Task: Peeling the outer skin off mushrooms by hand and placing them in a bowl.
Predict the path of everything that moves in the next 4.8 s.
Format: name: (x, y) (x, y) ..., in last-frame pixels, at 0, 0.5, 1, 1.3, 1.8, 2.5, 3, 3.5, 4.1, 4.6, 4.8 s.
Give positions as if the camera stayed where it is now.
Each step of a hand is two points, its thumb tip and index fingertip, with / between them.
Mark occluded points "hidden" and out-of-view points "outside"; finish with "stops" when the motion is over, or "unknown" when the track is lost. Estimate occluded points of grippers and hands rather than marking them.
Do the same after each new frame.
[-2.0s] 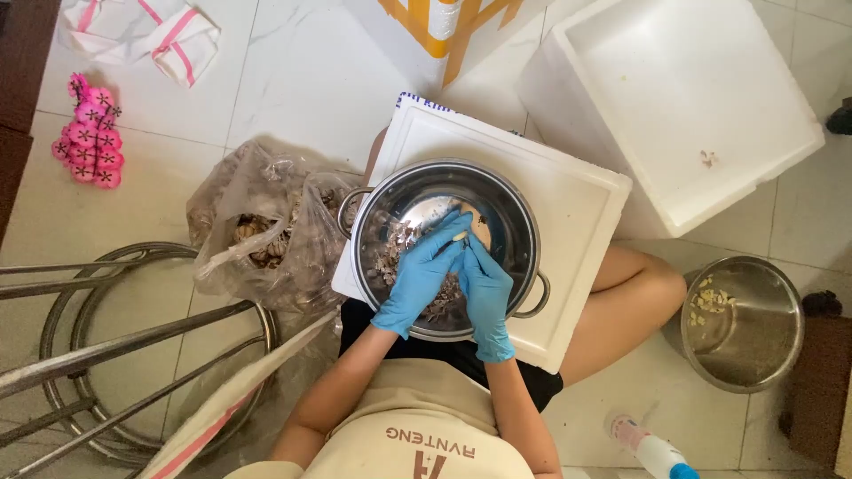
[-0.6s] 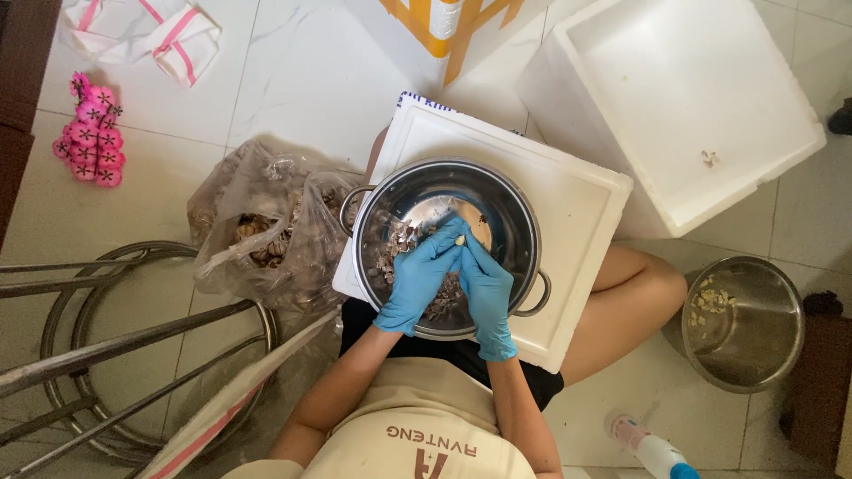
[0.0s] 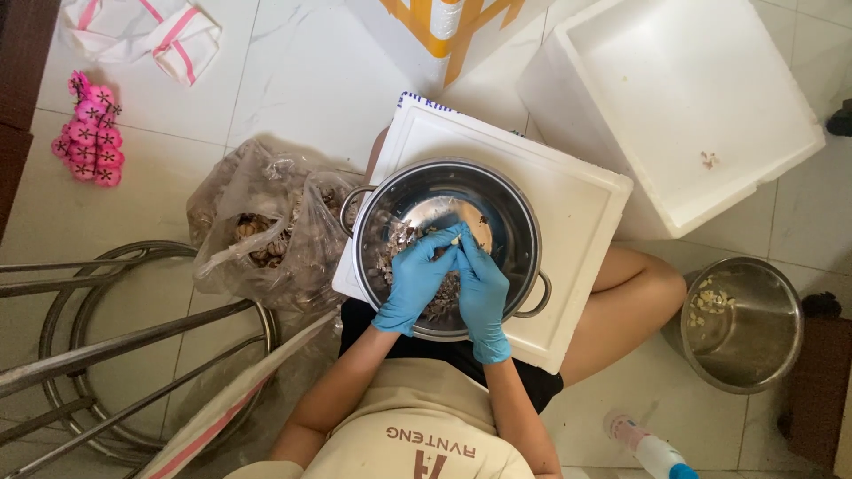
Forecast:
left hand: (461, 246)/(455, 233) (469, 246)/(462, 226) (449, 258)/(451, 235) (456, 250)/(446, 236) (451, 249)/(442, 234) (445, 256)/(439, 243) (446, 255)/(440, 239) (444, 246)/(439, 232) (443, 252)/(438, 223) (443, 251)/(440, 230) (443, 250)/(440, 230)

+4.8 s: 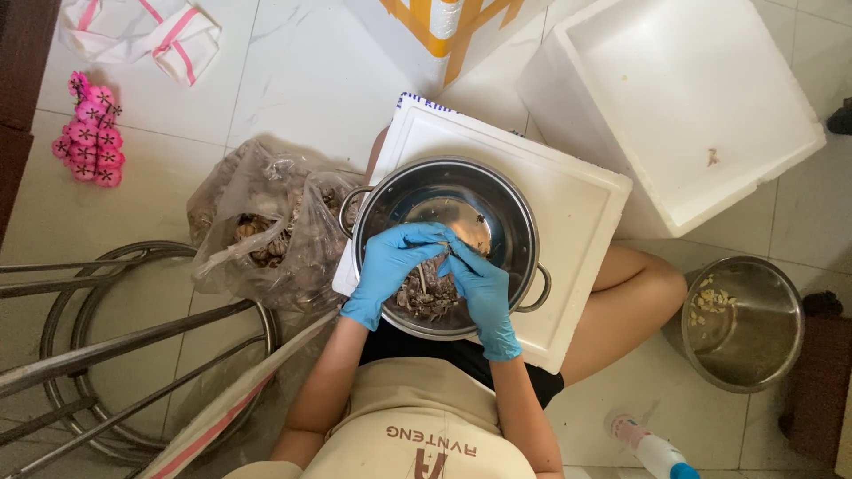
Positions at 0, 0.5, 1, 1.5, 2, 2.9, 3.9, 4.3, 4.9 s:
small wooden-handled knife: (461, 262) (458, 266) (460, 280) (462, 284) (458, 261) (458, 265) (461, 278) stops
right hand: (451, 257)/(457, 239) (455, 253)/(450, 244) (461, 257)/(447, 255) (458, 255)/(455, 240) (449, 258)/(455, 232) (454, 260)/(459, 246) (457, 261)/(450, 241) (460, 262)/(450, 246) (471, 261)/(449, 275)

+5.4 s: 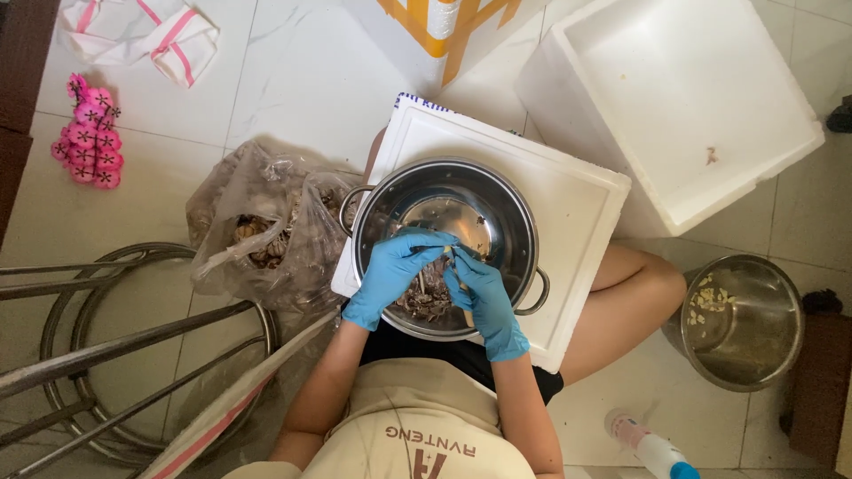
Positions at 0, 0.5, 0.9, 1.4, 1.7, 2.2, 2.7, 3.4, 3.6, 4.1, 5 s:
small wooden-handled knife: (463, 290) (459, 275) (459, 281) (460, 289) (462, 290) (462, 290) (452, 269) (463, 290) (463, 290) (453, 267) (468, 287)
left hand: (443, 249)/(446, 239) (445, 245)/(445, 230) (438, 237)/(438, 256) (436, 238)/(434, 258) (438, 241)/(436, 258) (437, 242)/(437, 253) (434, 237)/(435, 250) (440, 244)/(440, 246) (441, 246)/(441, 248) (440, 244)/(438, 246) (436, 245)/(442, 239)
right hand: (477, 252)/(455, 272) (458, 256)/(456, 241) (446, 257)/(453, 240) (454, 265)/(444, 250) (476, 256)/(458, 268) (469, 254)/(444, 255) (447, 266)/(448, 249) (462, 256)/(455, 269) (462, 252)/(458, 266) (446, 264)/(450, 245) (482, 251)/(474, 268)

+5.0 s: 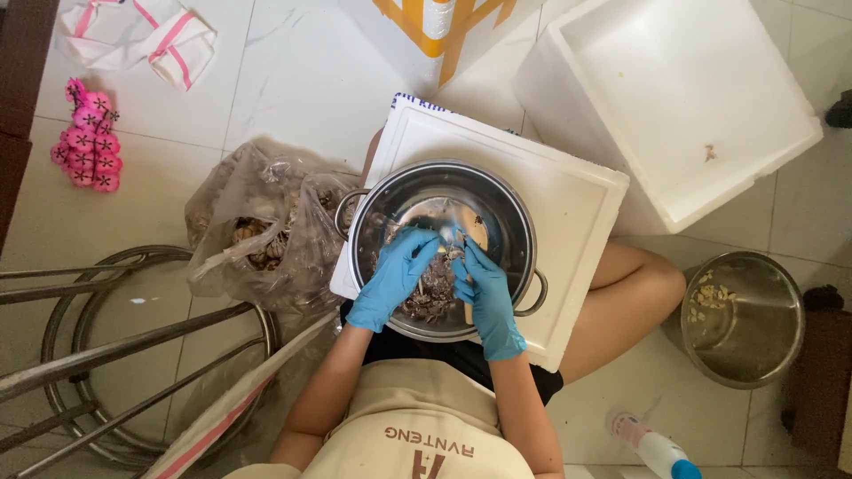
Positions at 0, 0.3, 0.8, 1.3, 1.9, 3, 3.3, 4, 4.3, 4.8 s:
left hand: (436, 245)/(442, 240) (436, 243)/(441, 237) (434, 238)/(440, 241) (427, 236)/(431, 254) (432, 252)/(433, 240) (441, 250)/(435, 268) (442, 250)/(435, 266) (430, 245)/(433, 245) stops
right hand: (482, 251)/(474, 268) (459, 257)/(452, 238) (449, 264)/(451, 243) (441, 264)/(445, 241) (438, 266)/(445, 244) (438, 263)/(446, 244) (438, 265)/(446, 242) (443, 260)/(447, 246) stops

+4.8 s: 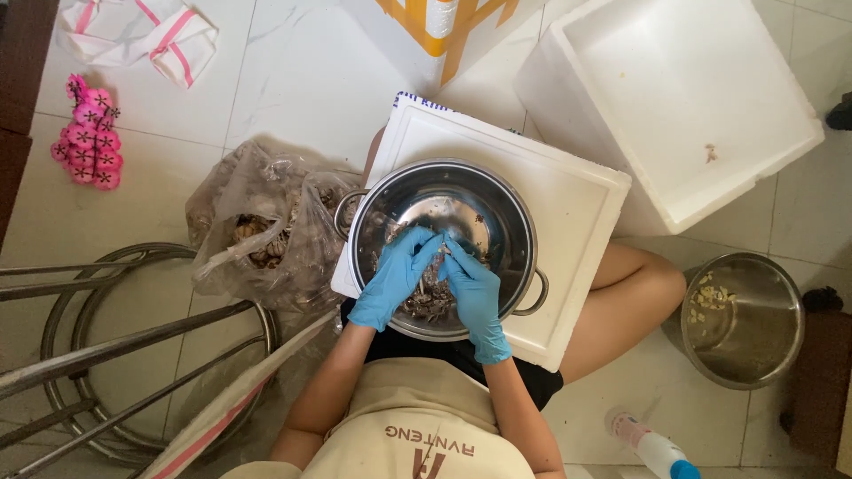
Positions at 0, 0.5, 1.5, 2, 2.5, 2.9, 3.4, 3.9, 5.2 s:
right hand: (446, 259)/(454, 243) (449, 258)/(457, 242) (448, 259)/(453, 239) (444, 265)/(448, 243) (450, 260)/(449, 236) (444, 257)/(454, 241) (469, 251)/(460, 246) (457, 250)/(457, 255) (441, 258)/(444, 248)

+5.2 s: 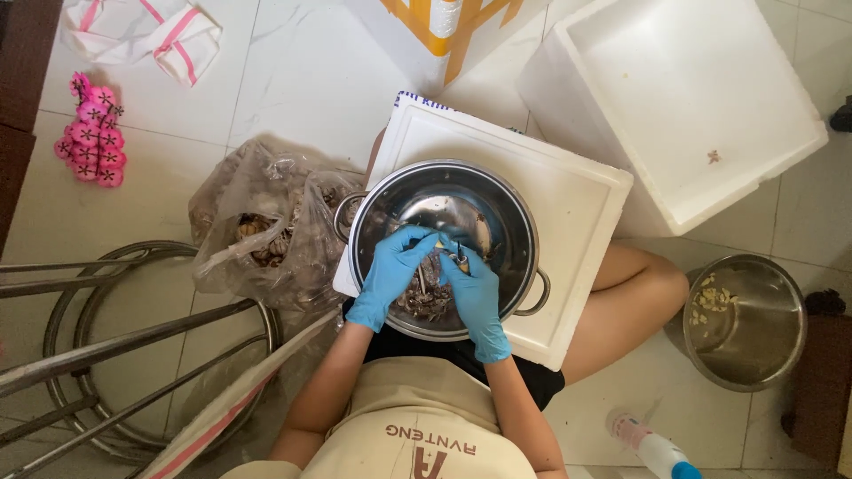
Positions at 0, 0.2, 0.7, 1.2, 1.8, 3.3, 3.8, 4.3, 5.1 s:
small pale garlic clove: (439, 245) (440, 242) (449, 253) (470, 250) (589, 277) hidden hidden hidden hidden
small wooden-handled knife: (462, 261) (464, 260) (474, 268) (471, 292) (574, 321) (527, 252) (521, 246) (496, 244) (497, 246)
garlic bulb with stem: (423, 289) (423, 289) (423, 289) hidden hidden (439, 224) (455, 236) (457, 250) (463, 259)
left hand: (433, 240)/(435, 236) (433, 240)/(434, 235) (439, 244)/(445, 260) (441, 241)/(446, 256) (469, 275)/(484, 241) (453, 231)/(444, 211) (468, 251)/(456, 230) (467, 269)/(467, 236) (458, 253)/(460, 242)
right hand: (441, 258)/(444, 248) (441, 253)/(453, 233) (445, 256)/(455, 245) (481, 253)/(469, 260) (604, 281)/(576, 272) (519, 227)/(510, 216) (514, 226)/(502, 218) (470, 245)/(476, 234) (473, 243)/(474, 242)

